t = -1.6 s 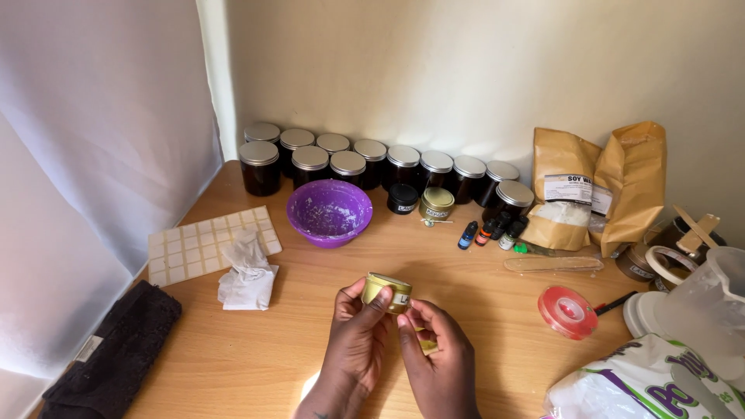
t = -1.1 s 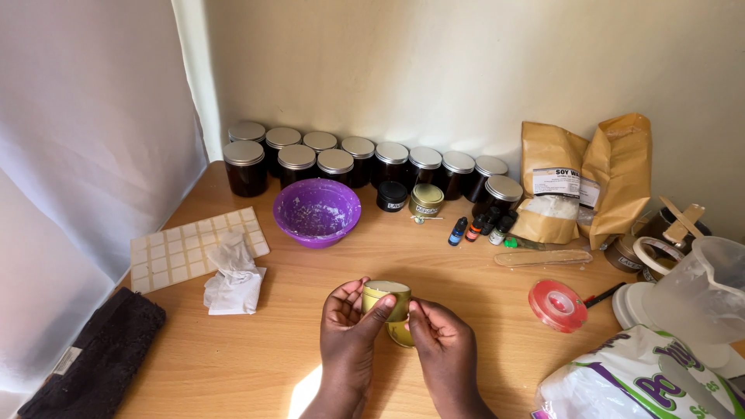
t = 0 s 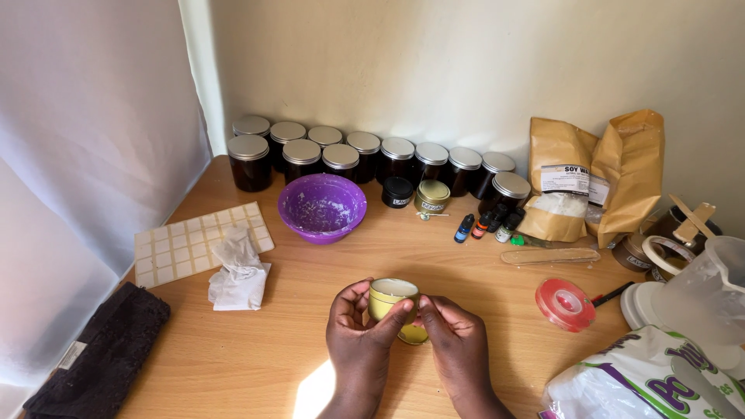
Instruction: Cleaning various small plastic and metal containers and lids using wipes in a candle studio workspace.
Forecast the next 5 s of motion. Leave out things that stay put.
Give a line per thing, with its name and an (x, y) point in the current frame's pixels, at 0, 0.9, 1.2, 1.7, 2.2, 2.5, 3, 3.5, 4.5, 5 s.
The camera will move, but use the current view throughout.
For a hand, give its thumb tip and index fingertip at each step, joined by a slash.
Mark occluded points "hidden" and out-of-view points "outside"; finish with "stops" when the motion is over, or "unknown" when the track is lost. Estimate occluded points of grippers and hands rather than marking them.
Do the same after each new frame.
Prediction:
left hand: (407, 305)/(371, 284) (398, 301)/(364, 285) (399, 301)/(368, 286) (400, 302)/(373, 285) (399, 301)/(370, 285) (395, 295)/(368, 280) (404, 298)/(391, 287) (405, 297)/(388, 283) (415, 303)/(394, 278) (419, 305)/(391, 282)
right hand: (422, 301)/(407, 302) (416, 304)/(403, 296) (418, 304)/(404, 300) (420, 303)/(407, 300) (420, 304)/(407, 298) (422, 302)/(416, 288) (422, 307)/(423, 313) (421, 301)/(413, 291) (426, 298)/(415, 291) (426, 300)/(416, 300)

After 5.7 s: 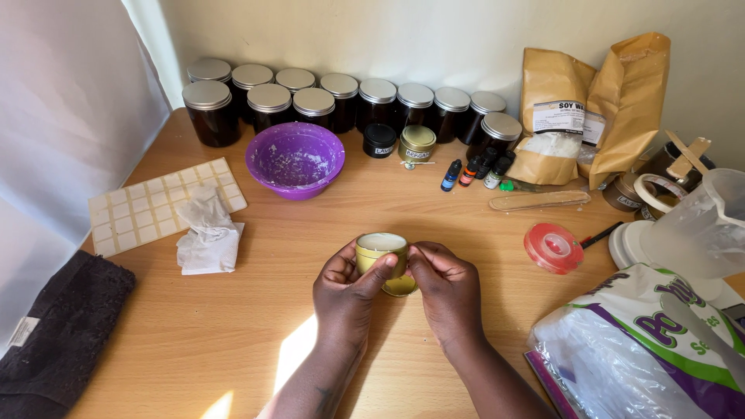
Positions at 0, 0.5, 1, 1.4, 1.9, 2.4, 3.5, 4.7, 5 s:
gold candle tin: (381, 253) (379, 252) (377, 250) (380, 250) (373, 248) (383, 254) (382, 256) (357, 259) (340, 264)
small white label sticker: hidden hidden hidden hidden hidden hidden (410, 248) (456, 224) (404, 243)
left hand: (396, 258)/(383, 238) (391, 256)/(379, 235) (390, 252)/(375, 231) (391, 253)/(380, 234) (379, 246)/(372, 233) (389, 250)/(384, 239) (375, 245)/(380, 245) (385, 277)/(366, 237) (370, 282)/(325, 233)
right hand: (411, 251)/(400, 250) (408, 252)/(398, 255) (409, 253)/(404, 251) (408, 251)/(403, 259) (404, 256)/(402, 253) (409, 264)/(413, 264) (412, 246)/(407, 251) (473, 225)/(469, 225) (423, 243)/(426, 242)

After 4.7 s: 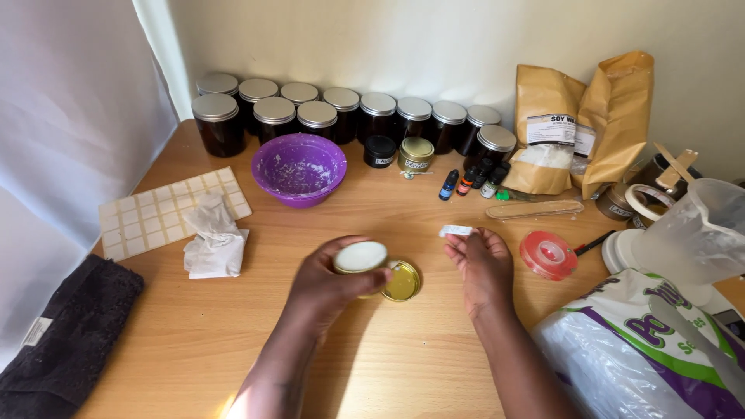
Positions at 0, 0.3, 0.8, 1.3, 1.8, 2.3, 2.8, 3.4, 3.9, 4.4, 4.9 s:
gold candle tin: (361, 262) (344, 268) (334, 266) (334, 266) (334, 266) (334, 266) (334, 266) (334, 266) (334, 266) (334, 266) (344, 266)
small white label sticker: (455, 230) (405, 249) (360, 268) hidden hidden hidden hidden hidden hidden hidden hidden
crumpled used tissue: (211, 218) (211, 218) (211, 218) (211, 218) (218, 241) (204, 263) (222, 260) (244, 269) (252, 270) (199, 262) (194, 264)
white wipe: (215, 258) (215, 258) (215, 258) (203, 256) (258, 208) (268, 214) stops
left hand: (388, 280)/(369, 242) (372, 285)/(330, 238) (360, 274)/(349, 258) (167, 230)/(169, 224) (200, 254)/(208, 241) (209, 261)/(210, 236) (206, 269)/(207, 201) (234, 283)/(242, 249) (269, 281)/(254, 248) (184, 271)/(203, 258) (356, 295)/(339, 242)
right hand: (471, 232)/(468, 232) (424, 248)/(426, 247) (356, 276)/(362, 273) (219, 273)/(202, 250) (256, 258)/(262, 250) (213, 266)/(174, 245) (242, 251)/(217, 250) (235, 264)/(215, 248) (247, 265)/(257, 259) (413, 240)/(401, 231) (389, 298)/(412, 235)

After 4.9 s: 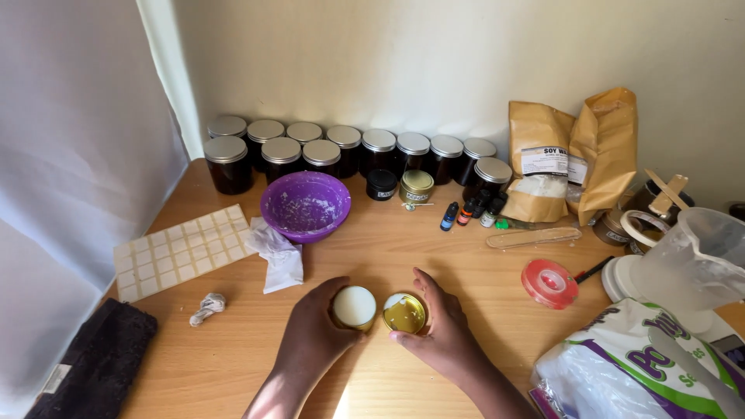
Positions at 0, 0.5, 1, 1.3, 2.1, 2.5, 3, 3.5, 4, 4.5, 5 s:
gold candle tin: (354, 308) (357, 310) (360, 304) (360, 302) (312, 298) stops
gold tin lid: (404, 313) (404, 313) (404, 313) (404, 313) (370, 294) (363, 287) stops
plastic pack of serviettes: (637, 364) (637, 364) (637, 364) (637, 364) (637, 364) (637, 364) (591, 359) (161, 227) (183, 226) stops
left hand: (365, 334)/(347, 281) (324, 288)/(352, 297) (366, 327)/(337, 273) (369, 325)/(335, 270) (325, 314)/(284, 273) (422, 344)/(408, 316) (514, 401)/(469, 355) (144, 274)/(168, 266) (128, 212)/(115, 216) (339, 285)/(405, 294) (483, 367)/(474, 353)
right hand: (398, 336)/(417, 272) (429, 330)/(420, 273) (431, 302)/(424, 280) (447, 294)/(439, 278) (407, 321)/(399, 288) (657, 363)/(674, 332) (556, 354)/(543, 339) (249, 224)/(242, 219) (215, 247)/(219, 237) (381, 378)/(366, 298) outside/(501, 408)

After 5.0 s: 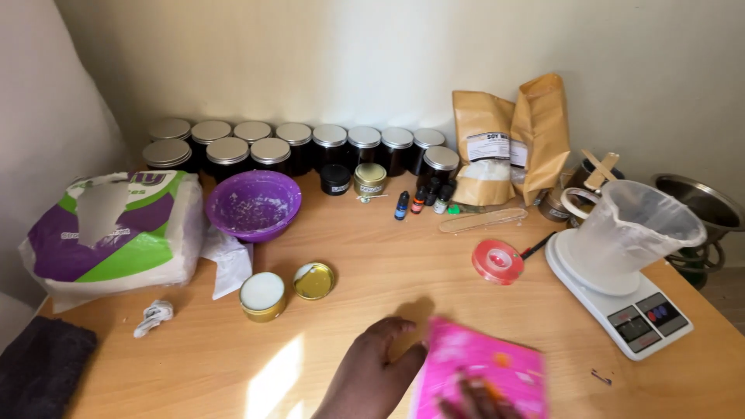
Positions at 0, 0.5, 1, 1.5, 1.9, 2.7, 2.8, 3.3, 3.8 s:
white wipe: (229, 262) (229, 262) (229, 262) (229, 262) (229, 254) (405, 322) (422, 333) (504, 357) (518, 350)
pink notebook: (483, 375) (366, 354) (365, 361) (356, 366) stops
left hand: (421, 345)/(416, 333) (346, 327)/(352, 306) (325, 307)/(323, 314) (237, 266)/(246, 274) (209, 276)/(225, 279) (365, 287)/(346, 300) (375, 292)/(353, 299) (446, 346)/(451, 339) (460, 397)/(456, 397)
right hand: (436, 416)/(449, 383) (373, 399)/(368, 386) (377, 415)/(369, 387) (360, 307)/(362, 322) (381, 303)/(370, 312) (442, 298)/(438, 301) (467, 298)/(465, 299) (546, 313)/(541, 307) (474, 370)/(501, 333)

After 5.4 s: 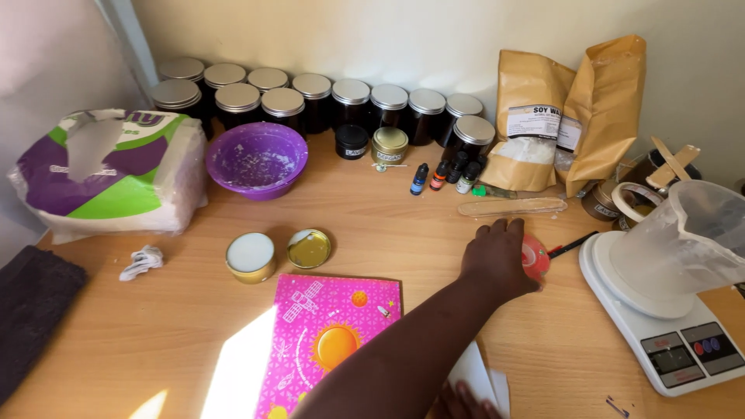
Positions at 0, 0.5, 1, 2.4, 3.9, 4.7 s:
white wipe: hidden (579, 339) (442, 259) (399, 256) (388, 238) (496, 347)
red tape roll: (531, 258) (429, 225) (339, 262) (345, 263) (352, 264) (356, 270)
left hand: (533, 289)/(517, 225) (440, 211)/(401, 210) (362, 286)/(311, 227) (353, 273)/(323, 243) (356, 277)/(332, 246) (361, 287)/(337, 251)

